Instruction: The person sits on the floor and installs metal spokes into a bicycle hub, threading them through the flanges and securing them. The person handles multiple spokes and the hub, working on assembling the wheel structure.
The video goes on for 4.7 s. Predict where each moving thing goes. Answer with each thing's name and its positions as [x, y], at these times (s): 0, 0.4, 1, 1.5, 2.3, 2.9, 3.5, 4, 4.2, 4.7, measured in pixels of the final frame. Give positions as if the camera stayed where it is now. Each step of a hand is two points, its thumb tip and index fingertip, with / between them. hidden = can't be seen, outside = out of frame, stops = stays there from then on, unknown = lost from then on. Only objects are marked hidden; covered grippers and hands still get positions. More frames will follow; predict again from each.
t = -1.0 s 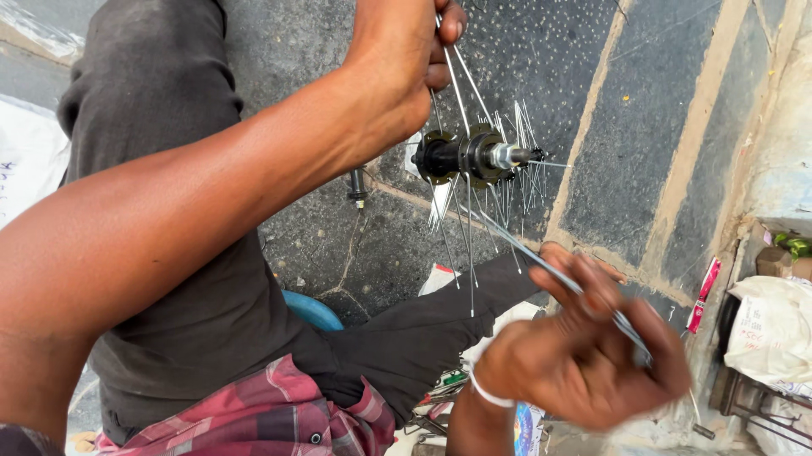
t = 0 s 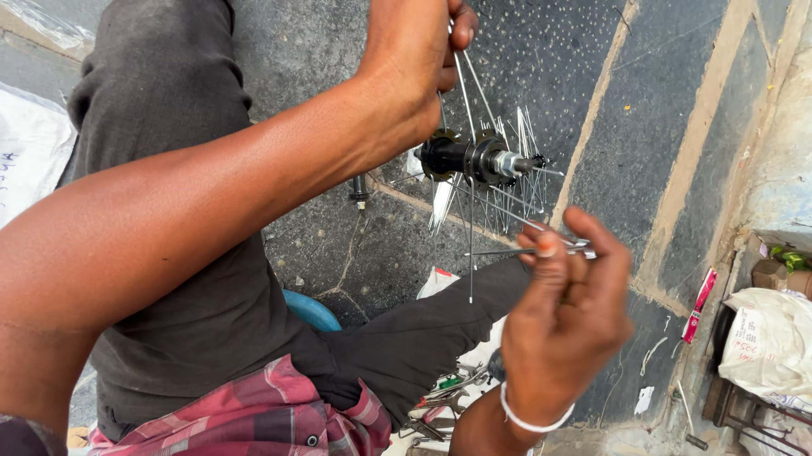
black bicycle hub with spokes: [469, 158] [469, 161] [464, 161] [455, 183] [455, 193] [453, 198] [447, 197] [449, 197] [456, 200] [409, 196]
thin metal spokes: [530, 248] [517, 242] [546, 240] [519, 264] [494, 251] [489, 230] [465, 215] [460, 206] [451, 194] hidden
left hand: outside/[446, 11] outside/[450, 14] outside/[446, 16] outside/[459, 40] outside/[464, 52] outside/[465, 62] outside/[470, 65] outside/[469, 62] outside/[473, 62] outside/[394, 61]
right hand: [548, 232]/[571, 213] [532, 231]/[577, 206] [532, 234]/[589, 205] [564, 304]/[564, 267] [514, 276]/[516, 248] [506, 252]/[509, 228] [489, 230]/[490, 219] [471, 210]/[479, 197] [443, 209]/[482, 171] [475, 180]/[475, 178]

